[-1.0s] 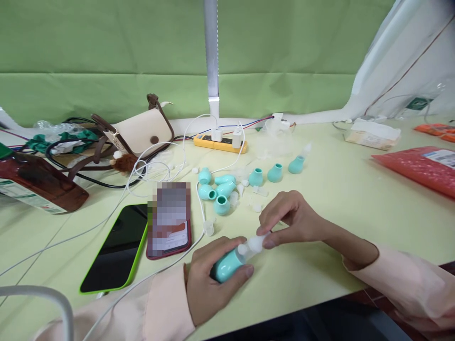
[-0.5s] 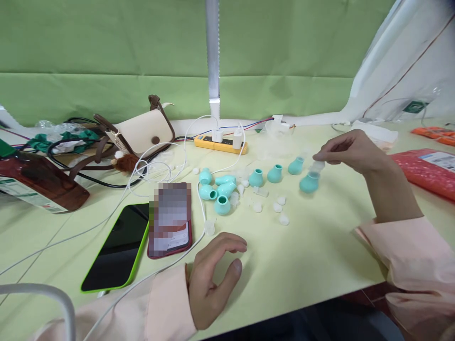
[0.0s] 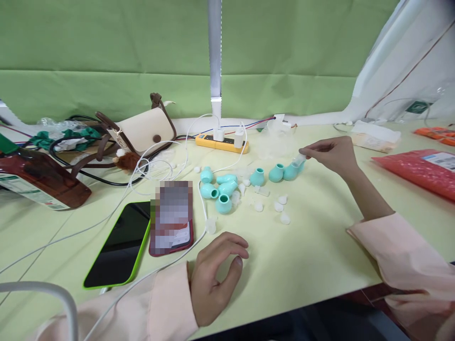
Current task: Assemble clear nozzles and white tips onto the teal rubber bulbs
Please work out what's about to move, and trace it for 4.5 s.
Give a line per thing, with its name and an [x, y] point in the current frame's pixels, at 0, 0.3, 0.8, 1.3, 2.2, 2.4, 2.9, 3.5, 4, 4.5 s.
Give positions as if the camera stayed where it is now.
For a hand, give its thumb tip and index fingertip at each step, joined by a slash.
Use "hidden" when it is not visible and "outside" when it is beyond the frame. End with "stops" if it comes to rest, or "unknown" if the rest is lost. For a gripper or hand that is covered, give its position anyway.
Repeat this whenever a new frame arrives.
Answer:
clear plastic nozzle: [263, 191] [263, 191] [265, 189] [253, 197] [233, 230] [233, 231] [232, 233] [236, 233] [238, 233] [242, 236]
small white valve piece: hidden hidden hidden hidden hidden hidden hidden [248, 196] [249, 195] [245, 222]
left hand: [238, 257]/[253, 263] [240, 257]/[253, 263] [240, 257]/[252, 264] [242, 243]/[239, 228] [236, 233]/[233, 221] [236, 236]/[234, 223] [237, 237]/[227, 232] [236, 235]/[231, 221] [240, 236]/[232, 224] [243, 240]/[232, 233]
right hand: [302, 152]/[304, 152] [297, 151]/[300, 143] [266, 191]/[266, 189] [256, 204]/[253, 199] [251, 204]/[247, 204] [254, 206]/[248, 199] [254, 200]/[251, 202] [254, 202]/[248, 196] [251, 203]/[249, 195] [250, 230]/[248, 219]

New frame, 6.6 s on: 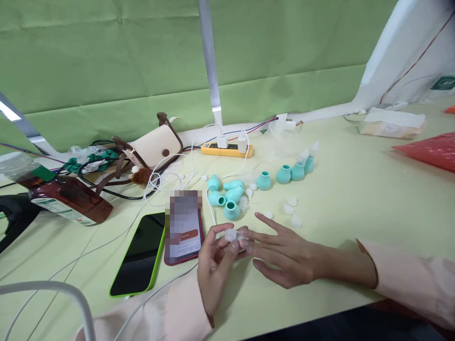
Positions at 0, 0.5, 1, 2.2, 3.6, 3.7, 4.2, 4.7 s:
teal rubber bulb: [232, 210] [232, 210] [232, 210] [232, 210] [232, 210] [232, 210] [232, 216] [258, 218]
clear plastic nozzle: [237, 238] [237, 239] [240, 240] [239, 248] [245, 247] [245, 246] [246, 249] [229, 236]
left hand: [239, 240]/[233, 229] [239, 242]/[235, 230] [240, 237]/[236, 227] [237, 237]/[245, 238] [255, 251]/[243, 242] [255, 251]/[248, 240] [256, 254]/[247, 245] [232, 241]/[231, 229]
right hand: [261, 261]/[246, 252] [261, 253]/[247, 248] [265, 248]/[252, 238] [254, 222]/[245, 201] [241, 218]/[235, 200] [239, 218]/[234, 204] [238, 224]/[235, 211] [264, 230]/[255, 211]

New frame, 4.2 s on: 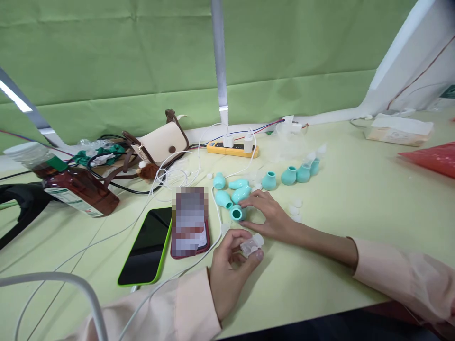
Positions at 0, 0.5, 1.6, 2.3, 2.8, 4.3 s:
teal rubber bulb: [238, 213] [266, 215] [267, 228] [267, 230] [270, 233] [273, 231]
clear plastic nozzle: [252, 245] [235, 232] [239, 236] [242, 240] [248, 241] [249, 239]
left hand: [262, 251]/[253, 242] [239, 237]/[237, 225] [239, 236]/[240, 232] [246, 243]/[247, 243] [249, 252]/[256, 249] [251, 230]/[244, 236]
right hand: [243, 222]/[241, 209] [270, 228]/[262, 209] [274, 245]/[260, 218] [271, 240]/[256, 223] [269, 232]/[257, 228] [272, 243]/[264, 227]

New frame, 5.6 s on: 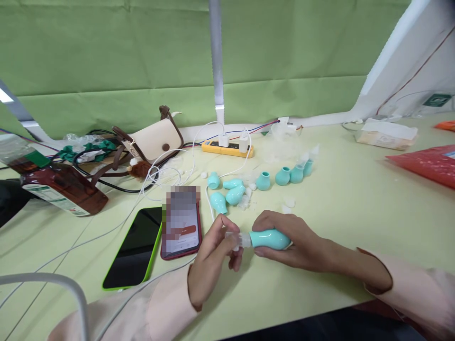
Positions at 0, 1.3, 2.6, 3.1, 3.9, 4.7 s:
teal rubber bulb: [271, 240] [252, 239] [257, 249] [255, 247] [256, 244] [234, 253]
clear plastic nozzle: [240, 241] [231, 235] [229, 245] [230, 251] [256, 223] [247, 242]
left hand: [239, 231]/[237, 236] [229, 232]/[232, 242] [220, 225]/[219, 258] [226, 240]/[220, 265] [251, 248]/[250, 226] [243, 252]/[248, 240]
right hand: [258, 253]/[257, 239] [233, 246]/[238, 235] [239, 260]/[249, 240] [234, 272]/[246, 244] [255, 253]/[256, 234] [298, 203]/[294, 202]

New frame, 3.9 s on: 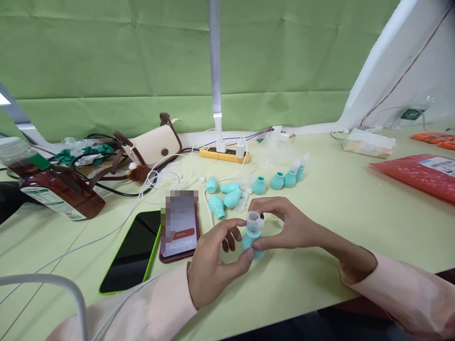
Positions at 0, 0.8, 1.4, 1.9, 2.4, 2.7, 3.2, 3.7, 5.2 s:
teal rubber bulb: [252, 243] [232, 254] [229, 263] [232, 264] [235, 269] [234, 270] [235, 274] [231, 264] [297, 188]
clear plastic nozzle: [253, 224] [244, 244] [246, 248] [247, 251] [250, 259] [250, 260] [248, 264] [244, 253] [305, 175]
white silicone tip: hidden [285, 206] [256, 240] [256, 244] [260, 252] [260, 253] [257, 256] [255, 245] [309, 167]
left hand: [249, 248]/[247, 227] [240, 252]/[245, 241] [250, 254]/[252, 251] [252, 258]/[254, 255] [253, 264]/[255, 261] [256, 265]/[256, 266] [250, 267]/[255, 256] [250, 258]/[251, 247] [246, 265]/[256, 268]
right hand: [252, 252]/[253, 234] [291, 207]/[288, 206] [263, 239]/[259, 236] [265, 255]/[254, 247] [268, 256]/[270, 261] [270, 257]/[270, 261] [267, 273]/[266, 266] [264, 259]/[255, 244] [309, 166]/[317, 166]

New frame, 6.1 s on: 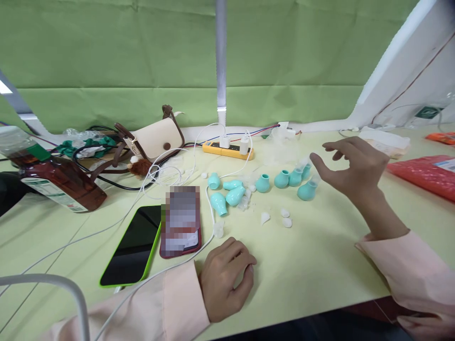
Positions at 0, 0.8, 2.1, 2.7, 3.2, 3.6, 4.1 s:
clear plastic nozzle: [244, 203] [251, 211] [246, 240] [243, 232] stops
small white valve piece: hidden hidden hidden [256, 224] [250, 237] stops
left hand: [249, 267]/[260, 269] [250, 267]/[259, 269] [248, 249]/[246, 237] [243, 234]/[252, 246] [244, 235]/[251, 255] [243, 234]/[252, 250] [243, 234]/[252, 250]
right hand: [313, 159]/[322, 153] [247, 215]/[247, 208] [259, 234]/[251, 223] [256, 230]/[253, 226] [253, 247]/[251, 243] [254, 240]/[254, 239] [251, 243]/[250, 238]

